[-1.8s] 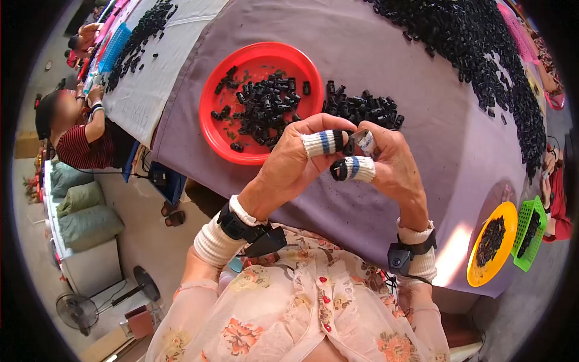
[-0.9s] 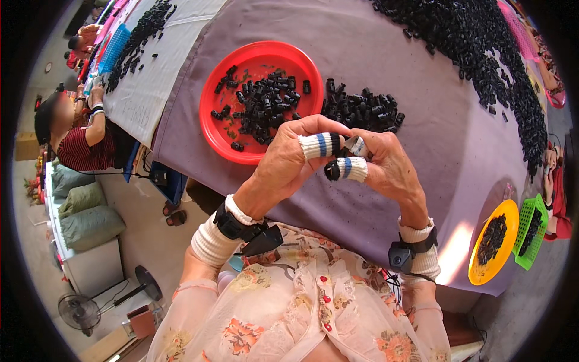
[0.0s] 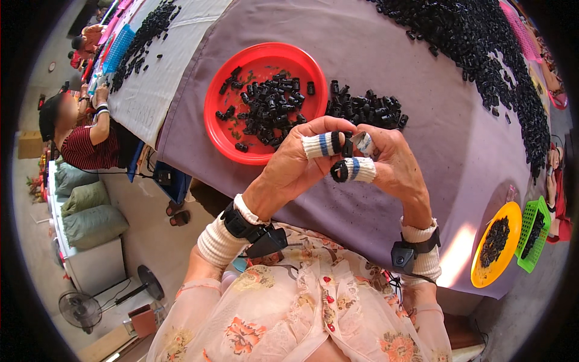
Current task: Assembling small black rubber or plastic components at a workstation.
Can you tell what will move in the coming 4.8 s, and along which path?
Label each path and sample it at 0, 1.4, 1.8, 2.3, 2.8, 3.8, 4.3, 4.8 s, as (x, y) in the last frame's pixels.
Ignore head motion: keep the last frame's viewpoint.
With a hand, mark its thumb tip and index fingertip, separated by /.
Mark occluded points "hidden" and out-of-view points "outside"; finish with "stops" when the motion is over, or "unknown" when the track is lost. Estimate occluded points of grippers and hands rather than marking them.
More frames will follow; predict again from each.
small metal blade with taped handle: (363, 142) (376, 143) (366, 144) (360, 143) (359, 144) (365, 143) (371, 143) (362, 146)
left hand: (333, 133)/(348, 122) (333, 145)/(348, 131) (331, 143)/(346, 124) (329, 135)/(348, 126) (333, 133)/(351, 124) stops
right hand: (337, 170)/(358, 157) (359, 155)/(359, 140) (344, 165)/(361, 154) (338, 165)/(355, 155) (338, 164)/(343, 153) (342, 165)/(360, 154) (343, 166)/(363, 156) (339, 169)/(357, 158)

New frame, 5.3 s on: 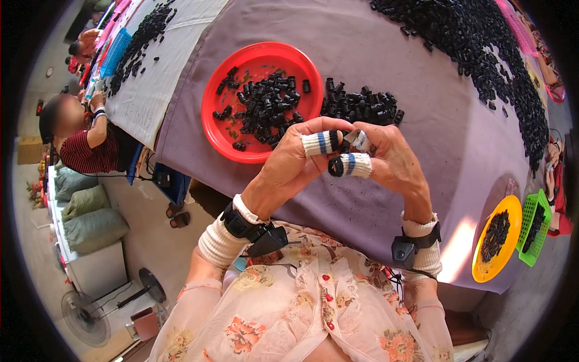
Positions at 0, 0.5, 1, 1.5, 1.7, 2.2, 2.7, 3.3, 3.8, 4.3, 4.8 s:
small metal blade with taped handle: (357, 139) (383, 146) (393, 142) (393, 144) (392, 144) (390, 139) (388, 137) (409, 115) (413, 126) (375, 127) (369, 136)
small black plastic part: (345, 145) (323, 129) (271, 129) hidden hidden hidden hidden hidden hidden hidden hidden
small black plastic part: hidden hidden hidden hidden hidden hidden hidden (398, 115) (397, 120) (345, 130) (340, 134)
left hand: (332, 131)/(346, 124) (300, 119)/(318, 115) (255, 124)/(261, 123) (234, 104)/(238, 95) (267, 133)/(272, 124) (260, 128)/(268, 126) (288, 146)/(289, 138) (288, 148)/(291, 137) (332, 151)/(336, 141) (333, 130)/(344, 120) (324, 124)/(344, 116)
right hand: (334, 164)/(350, 150) (362, 155)/(375, 157) (378, 147)/(383, 151) (378, 145)/(383, 149) (376, 145)/(382, 149) (376, 143)/(379, 147) (379, 147)/(377, 146) (404, 121)/(403, 110) (404, 129)/(406, 121) (352, 136)/(357, 136) (341, 158)/(362, 149)

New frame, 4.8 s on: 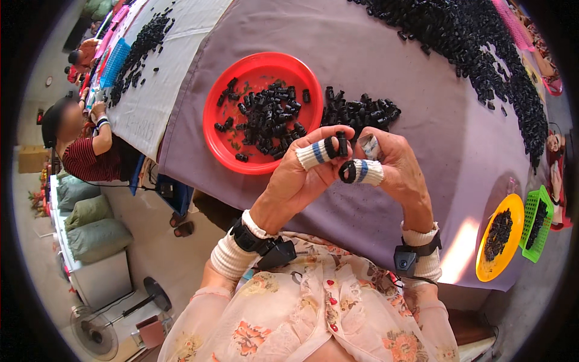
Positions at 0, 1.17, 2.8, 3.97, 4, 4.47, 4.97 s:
small metal blade with taped handle: (370, 146) (373, 150) (370, 149) (352, 153) (352, 154) (359, 147) (349, 153)
small black plastic part: (342, 144) (343, 149) (336, 146) (338, 158) (338, 159) (342, 154) (336, 157)
right hand: (343, 168)/(364, 158) (348, 161)/(356, 141) (343, 162)/(357, 151) (331, 174)/(344, 158) (331, 174)/(344, 158) (334, 174)/(357, 157) (329, 174)/(339, 157)

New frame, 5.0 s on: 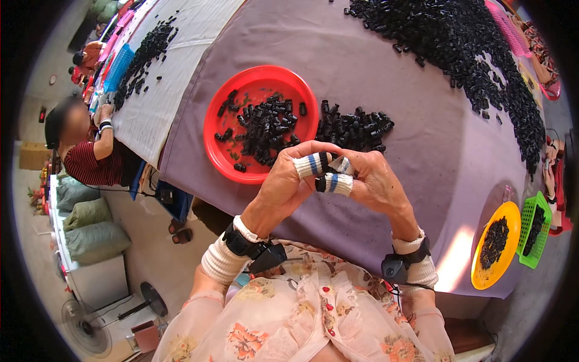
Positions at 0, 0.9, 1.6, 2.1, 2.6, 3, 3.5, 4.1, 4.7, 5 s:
small metal blade with taped handle: (342, 165) (345, 156) (349, 156) (346, 159) (348, 156) (344, 160) (345, 159) (366, 151) (362, 154) (352, 156)
small black plastic part: (329, 168) (332, 162) (335, 160) (334, 163) (334, 160) (332, 163) (329, 161) (338, 156) (327, 150) (329, 155)
left hand: (322, 155)/(336, 148) (318, 148)/(334, 141) (322, 150)/(336, 139) (324, 150)/(337, 142) (322, 149)/(335, 142) (322, 148)/(336, 142) (318, 146)/(333, 139) stops
right hand: (321, 184)/(332, 168) (322, 181)/(342, 168) (326, 178)/(345, 168) (325, 179)/(344, 172) (325, 178)/(345, 169) (324, 179)/(340, 170) (324, 178)/(337, 167) (346, 165)/(352, 154) (339, 174)/(356, 167) (329, 175)/(349, 168)

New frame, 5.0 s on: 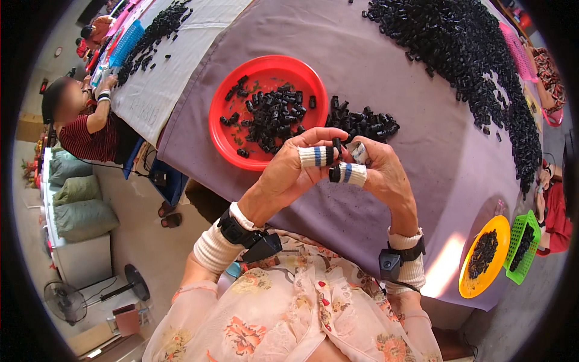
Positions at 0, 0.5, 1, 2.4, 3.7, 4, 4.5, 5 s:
small metal blade with taped handle: (358, 152) (353, 153) (352, 154) (354, 151) (361, 159) (367, 163) (406, 151) (386, 150)
small black plastic part: (337, 148) (339, 154) (339, 158) (342, 155) (312, 139) (296, 129) hidden hidden
left hand: (327, 146)/(341, 132) (327, 144)/(342, 137) (329, 143)/(343, 138) (329, 144)/(346, 136) (295, 130)/(309, 127) (275, 126)/(284, 122) (229, 114)/(235, 105) (339, 157)/(347, 153)
right hand: (335, 167)/(354, 163) (331, 170)/(348, 164) (330, 173)/(345, 166) (332, 173)/(346, 163) (339, 173)/(359, 170) (352, 170)/(363, 176) (397, 156)/(398, 153) (385, 154)/(386, 145)

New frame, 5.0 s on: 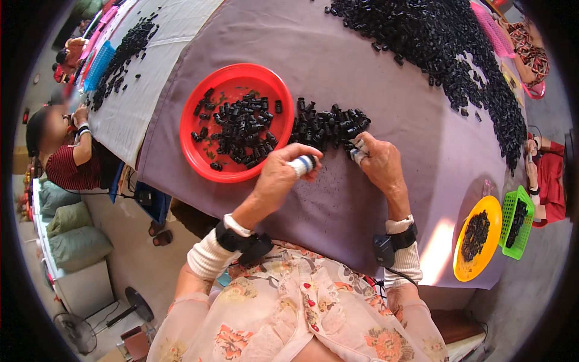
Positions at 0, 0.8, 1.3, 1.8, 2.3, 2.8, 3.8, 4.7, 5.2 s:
small metal blade with taped handle: (359, 145) (345, 155) (323, 152) (317, 152) (316, 154) (330, 150) (335, 152) (320, 153) (317, 156)
small black plastic part: (348, 145) (318, 151) (299, 152) (300, 155) (303, 158) (304, 148) (303, 149) (306, 158) (304, 162)
left hand: (309, 160)/(318, 154) (304, 145)/(315, 136) (282, 145)/(300, 133) (285, 150)/(302, 135) (287, 148)/(304, 135) (285, 142)/(299, 128) (283, 143)/(297, 135) (289, 148)/(305, 138) (290, 147)/(306, 140)
right hand: (359, 150)/(359, 140) (324, 164)/(332, 153) (296, 174)/(320, 162) (295, 175)/(316, 161) (296, 177)/(315, 165) (306, 165)/(315, 151) (306, 169)/(320, 166) (297, 177)/(318, 165) (296, 177)/(313, 167)

